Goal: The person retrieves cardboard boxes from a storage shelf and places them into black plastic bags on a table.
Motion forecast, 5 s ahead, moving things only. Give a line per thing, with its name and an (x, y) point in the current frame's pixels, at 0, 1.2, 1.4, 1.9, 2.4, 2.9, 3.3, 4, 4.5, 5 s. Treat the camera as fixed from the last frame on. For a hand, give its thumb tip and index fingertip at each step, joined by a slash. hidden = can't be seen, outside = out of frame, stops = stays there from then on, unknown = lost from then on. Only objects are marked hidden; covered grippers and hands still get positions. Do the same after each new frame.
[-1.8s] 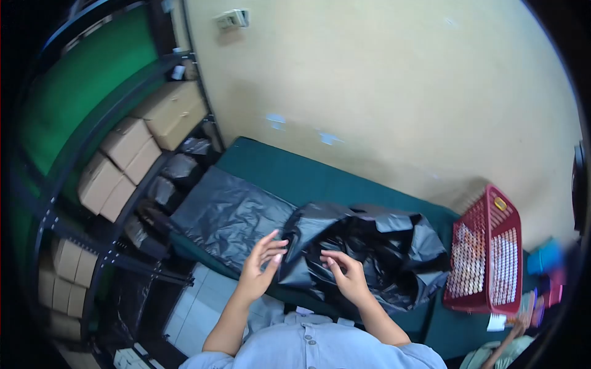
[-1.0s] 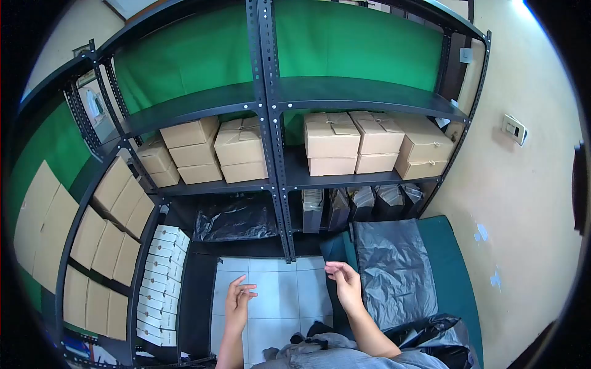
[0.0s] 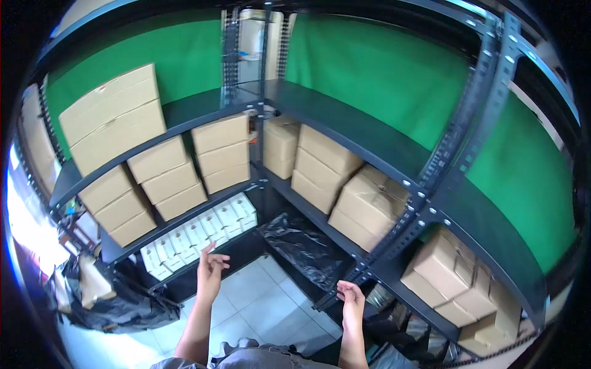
large flat cardboard box: (109, 100) (95, 102) (99, 103) (221, 151) (306, 317) hidden hidden hidden hidden hidden
left hand: (217, 261)/(214, 244) (69, 131)/(67, 126) (75, 150)/(70, 142) (163, 221)/(150, 191) (224, 307)/(240, 292) outside unknown
right hand: (348, 287)/(341, 284) (144, 74)/(164, 63) (169, 83)/(184, 71) (304, 218)/(308, 201) outside unknown

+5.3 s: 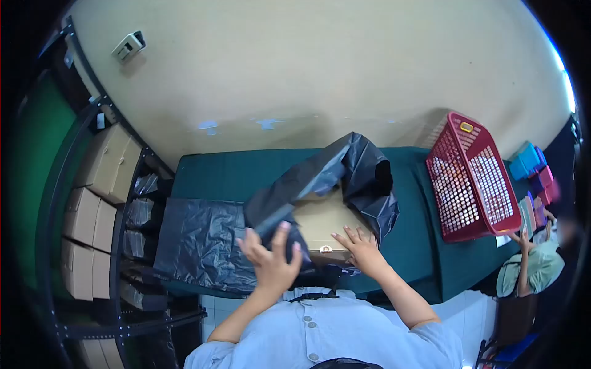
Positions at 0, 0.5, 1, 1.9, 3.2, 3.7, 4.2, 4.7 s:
large flat cardboard box: (325, 227) (315, 218) (341, 201) (344, 228) (332, 205) (303, 224) (323, 210) (319, 213)
black plastic bag: (323, 201) (321, 203) (337, 201) (326, 234) (320, 228) (313, 233) (324, 227) (319, 229)
left hand: (290, 246)/(275, 224) (310, 287)/(323, 268) (273, 245)/(277, 242) (281, 251)/(294, 249) (313, 227)/(301, 215) (323, 226)/(317, 213) (352, 235)/(360, 216) (339, 232)/(349, 207)
right hand: (351, 260)/(336, 235) (343, 256)/(331, 235) (358, 245)/(358, 221) (388, 229)/(399, 232) (392, 231)/(395, 227) (372, 221)/(374, 214) (372, 190)/(375, 183) (373, 198)/(381, 184)

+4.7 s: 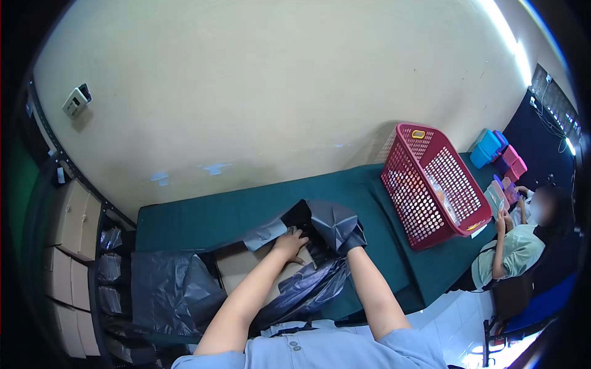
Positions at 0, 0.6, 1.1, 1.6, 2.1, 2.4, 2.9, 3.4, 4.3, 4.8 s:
large flat cardboard box: (263, 268) (269, 277) (264, 277) (268, 290) (251, 292) (251, 292) (251, 292) (261, 274) (276, 278) (279, 290)
black plastic bag: (284, 263) (289, 276) (281, 266) (291, 275) (295, 275) (292, 263) (291, 265) (281, 260) (281, 266) (253, 283)
left hand: (301, 267)/(307, 240) (296, 282)/(310, 247) (303, 277)/(299, 239) (296, 285)/(298, 250) (253, 247)/(249, 224) (212, 219)/(201, 183) (224, 198)/(221, 197) (206, 196)/(206, 189) (209, 298)/(200, 290) (129, 285)/(115, 278)
right hand: (330, 227)/(336, 211) (339, 246)/(347, 233) (346, 288)/(334, 264) (352, 266)/(356, 247) (369, 228)/(394, 197) (375, 233)/(380, 202) (281, 265)/(277, 238) (244, 250)/(248, 238) (243, 286)/(235, 264) (240, 296)/(235, 270)

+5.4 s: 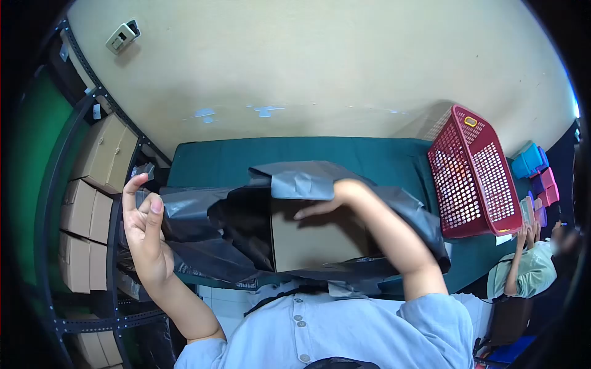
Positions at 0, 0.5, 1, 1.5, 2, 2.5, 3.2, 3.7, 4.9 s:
black plastic bag: (300, 229) (296, 208) (283, 215) (289, 216) (337, 196) (348, 188) (333, 204) (330, 205) (344, 223)
left hand: (157, 202)/(144, 176) (178, 212)/(153, 177) (166, 197)/(142, 169) (150, 220)/(127, 196) (201, 65)/(192, 43) (194, 43)/(187, 24) (298, 272)/(302, 232) (274, 277)/(283, 275) (265, 212)/(238, 179)
right hand: (299, 216)/(290, 194) (344, 259)/(328, 214) (374, 304)/(368, 297) (382, 209)/(397, 181) (456, 170)/(477, 168) (465, 185)/(485, 183) (393, 252)/(406, 216) (380, 288)/(383, 285) (432, 202)/(468, 169)

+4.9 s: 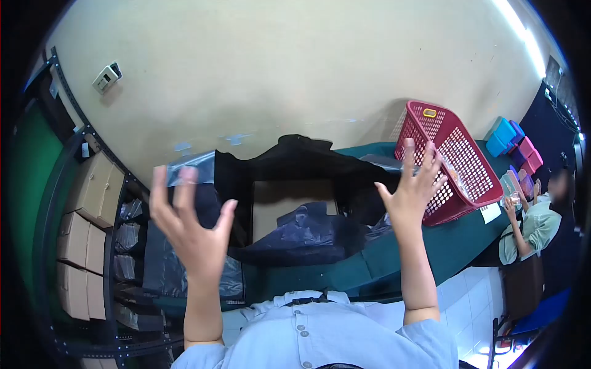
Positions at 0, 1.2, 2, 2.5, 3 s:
black plastic bag: (291, 205) (288, 206) (282, 225) (292, 220) (296, 223)
left hand: (228, 206)/(200, 173) (198, 232)/(209, 211) (205, 234)/(208, 237) (244, 207)/(240, 208) (233, 204)/(241, 213)
right hand: (387, 185)/(409, 143) (365, 191)/(357, 151) (290, 172)/(285, 175) (313, 179)/(309, 148) (337, 170)/(334, 177)

